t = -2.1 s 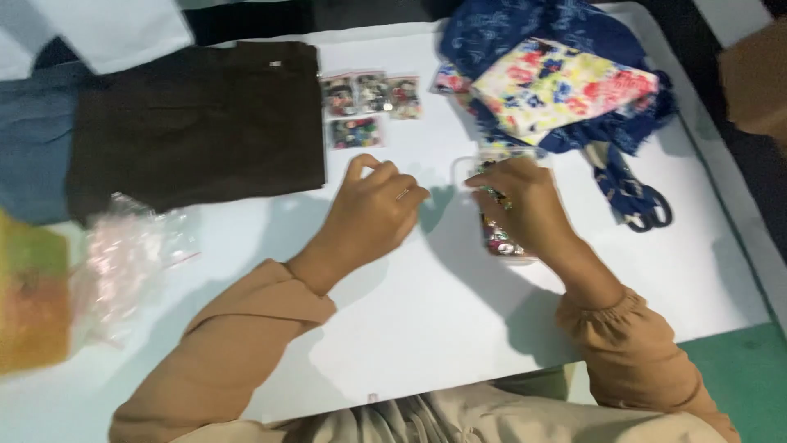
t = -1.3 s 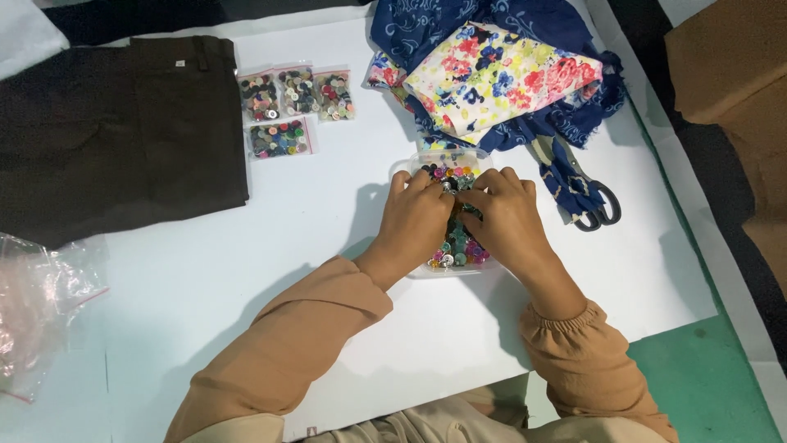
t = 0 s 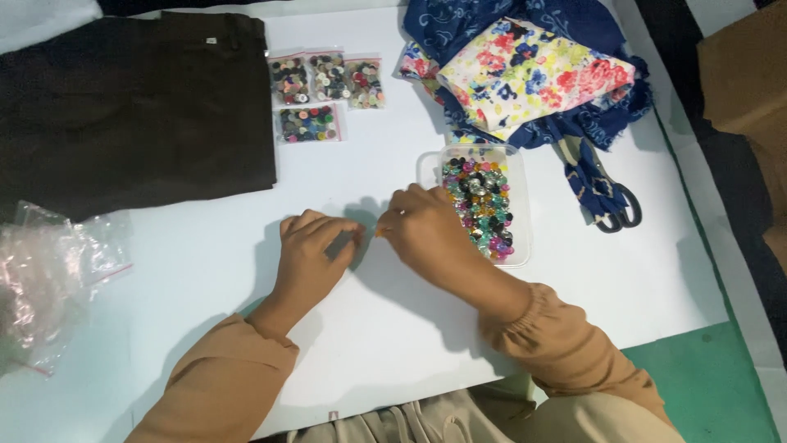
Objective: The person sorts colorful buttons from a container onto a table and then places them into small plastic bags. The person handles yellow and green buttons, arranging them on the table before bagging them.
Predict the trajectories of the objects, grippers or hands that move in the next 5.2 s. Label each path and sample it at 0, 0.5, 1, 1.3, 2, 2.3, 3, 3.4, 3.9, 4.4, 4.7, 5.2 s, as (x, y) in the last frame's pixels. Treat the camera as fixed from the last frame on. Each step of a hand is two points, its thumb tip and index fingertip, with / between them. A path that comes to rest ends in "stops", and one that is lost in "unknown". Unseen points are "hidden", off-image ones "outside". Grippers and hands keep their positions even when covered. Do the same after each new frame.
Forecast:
yellow button: (363, 229) (355, 236) (347, 243) (342, 247) stops
yellow button: (378, 231) (354, 245) stops
yellow button: hidden hidden hidden hidden hidden (393, 225) (341, 261) hidden hidden hidden hidden hidden
left hand: (352, 239)/(358, 229) (334, 258)/(336, 255) (410, 236)/(415, 230) (444, 222)/(443, 224) (449, 223)/(447, 225) (392, 227)/(395, 220) (341, 269)/(341, 256) (396, 242)/(398, 229) (442, 184)/(443, 190) stops
right hand: (383, 232)/(384, 231) (371, 239)/(367, 237) (484, 203)/(480, 197) (461, 221)/(457, 215) (461, 218)/(461, 207) (461, 192)/(461, 184) (367, 267)/(363, 259) (449, 193)/(446, 189) (466, 194)/(459, 185) (464, 200)/(460, 187) (463, 201)/(461, 187) (465, 196)/(465, 183)

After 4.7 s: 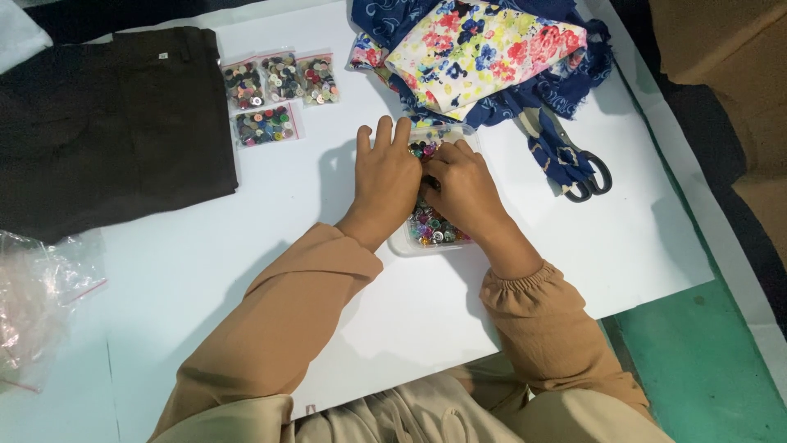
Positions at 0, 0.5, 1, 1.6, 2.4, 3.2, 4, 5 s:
yellow button: hidden hidden hidden hidden (382, 189) (308, 267) hidden hidden
left hand: (401, 174)/(404, 178) (403, 172)/(405, 175) (406, 174)/(409, 170) (404, 169)/(415, 161) (383, 193)/(389, 170) (307, 276)/(303, 259) (412, 186)/(417, 175) (406, 188)/(404, 176)
right hand: (429, 190)/(426, 175) (429, 184)/(428, 171) (426, 185)/(427, 170) (425, 182)/(424, 171) (430, 172)/(431, 162) (322, 275)/(318, 268) (453, 179)/(454, 173) (441, 169)/(446, 164)

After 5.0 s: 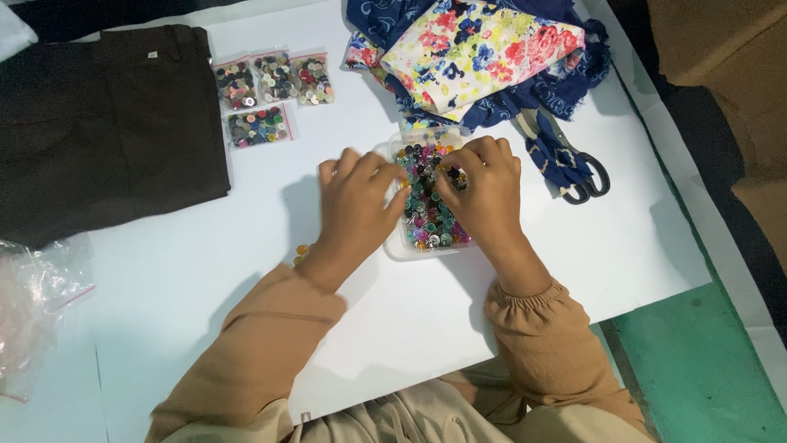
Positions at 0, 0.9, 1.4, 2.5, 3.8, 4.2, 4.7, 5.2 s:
yellow button: (405, 182) (306, 284) stops
yellow button: (443, 167) (365, 237) (322, 275) stops
small clear zip bag: hidden hidden hidden hidden (205, 223) (235, 239) (241, 242) (240, 249)
left hand: (404, 191)/(402, 179) (303, 293)/(300, 283) (291, 311)/(282, 295) (41, 386)/outside (220, 222)/(202, 228) (240, 241)/(225, 245) (269, 252)/(221, 215) (260, 251)/(229, 223)
right hand: (440, 172)/(444, 166) (328, 289)/(324, 279) (309, 285)/(322, 282) (34, 337)/(17, 336) (208, 218)/(195, 205) (230, 243)/(222, 235) (254, 233)/(243, 226) (256, 232)/(249, 222)

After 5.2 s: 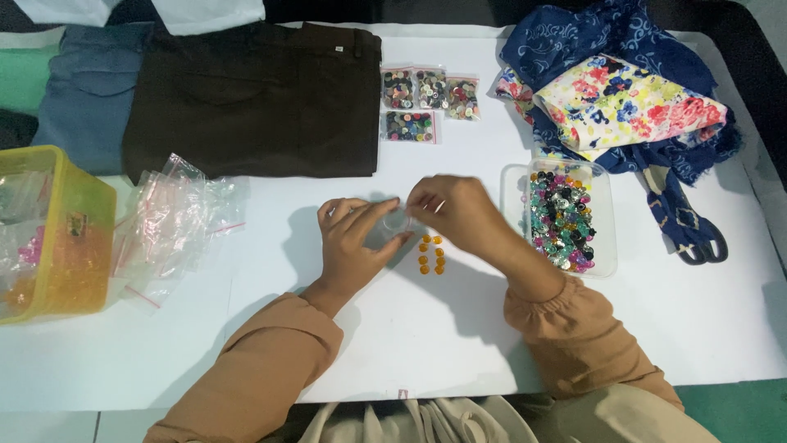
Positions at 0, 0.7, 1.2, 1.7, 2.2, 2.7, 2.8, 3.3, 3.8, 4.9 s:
yellow button: (437, 240) (422, 218) (410, 198) (398, 214) hidden hidden hidden hidden hidden hidden
yellow button: (439, 251) (439, 251) (439, 251) (439, 251) (439, 251) (434, 228) (433, 223) (427, 197) hidden hidden
yellow button: (440, 261) (440, 261) (440, 261) (440, 261) (440, 261) (440, 261) (440, 261) (440, 261) (440, 261) (413, 208)
right hand: (412, 212)/(408, 203) (433, 238)/(424, 233) (414, 209)/(409, 193) (403, 220)/(395, 206) (438, 230)/(430, 229) (434, 247)/(428, 242) (431, 246)/(424, 241) (431, 203)/(429, 194) (420, 223)/(408, 209) (418, 219)/(414, 204)

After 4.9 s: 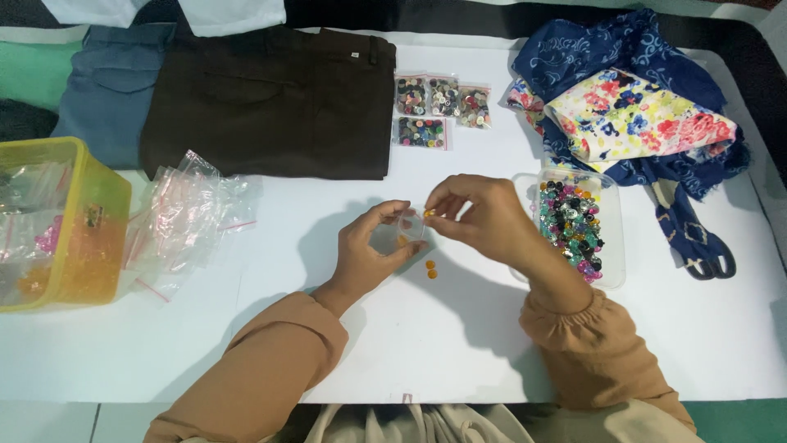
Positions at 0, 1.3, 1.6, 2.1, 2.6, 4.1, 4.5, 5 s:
yellow button: (432, 274) (427, 210) (408, 212) hidden hidden hidden hidden hidden
small clear zip bag: (405, 230) (395, 226) (394, 231) (400, 223) (406, 227) (29, 276) hidden hidden
left hand: (426, 243)/(405, 206) (418, 232)/(384, 189) (421, 238)/(390, 192) (413, 232)/(387, 186) (412, 234)/(405, 217) outside outside outside
right hand: (433, 225)/(429, 209) (430, 219)/(427, 206) (403, 216)/(405, 203) (413, 214)/(409, 205) (415, 208)/(412, 193) outside (43, 278)/(33, 274) (87, 264)/(105, 269)

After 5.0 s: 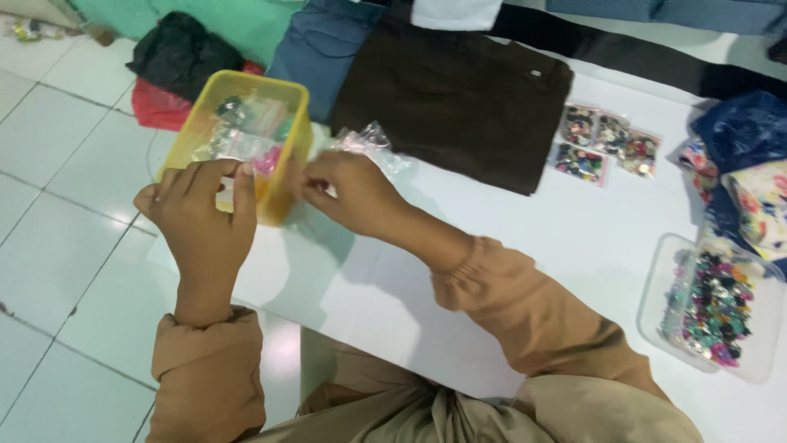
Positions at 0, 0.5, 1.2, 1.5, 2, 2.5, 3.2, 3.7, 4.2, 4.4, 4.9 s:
green button: hidden hidden hidden hidden hidden (637, 280) (548, 273) (563, 273) stops
green button: hidden hidden hidden hidden hidden (708, 295) (559, 279) hidden hidden hidden (572, 279)
left hand: (243, 166)/(244, 177) (562, 249)/(569, 239) (695, 308)/(704, 305) (694, 303)/(702, 303) (700, 299)/(702, 302) (623, 284)/(628, 273) (539, 280)/(544, 266) (670, 299)/(686, 288) (669, 294)/(675, 295) (672, 292)/(675, 295) (688, 291)/(693, 285)
right hand: (305, 188)/(314, 197) (574, 272)/(569, 261) (733, 333)/(728, 319) (715, 332)/(715, 321) (720, 331)/(720, 317) (696, 302)/(703, 289) (559, 284)/(559, 276) (700, 302)/(701, 289) (683, 313)/(687, 301) (680, 311)/(685, 301) (684, 305)/(691, 300)

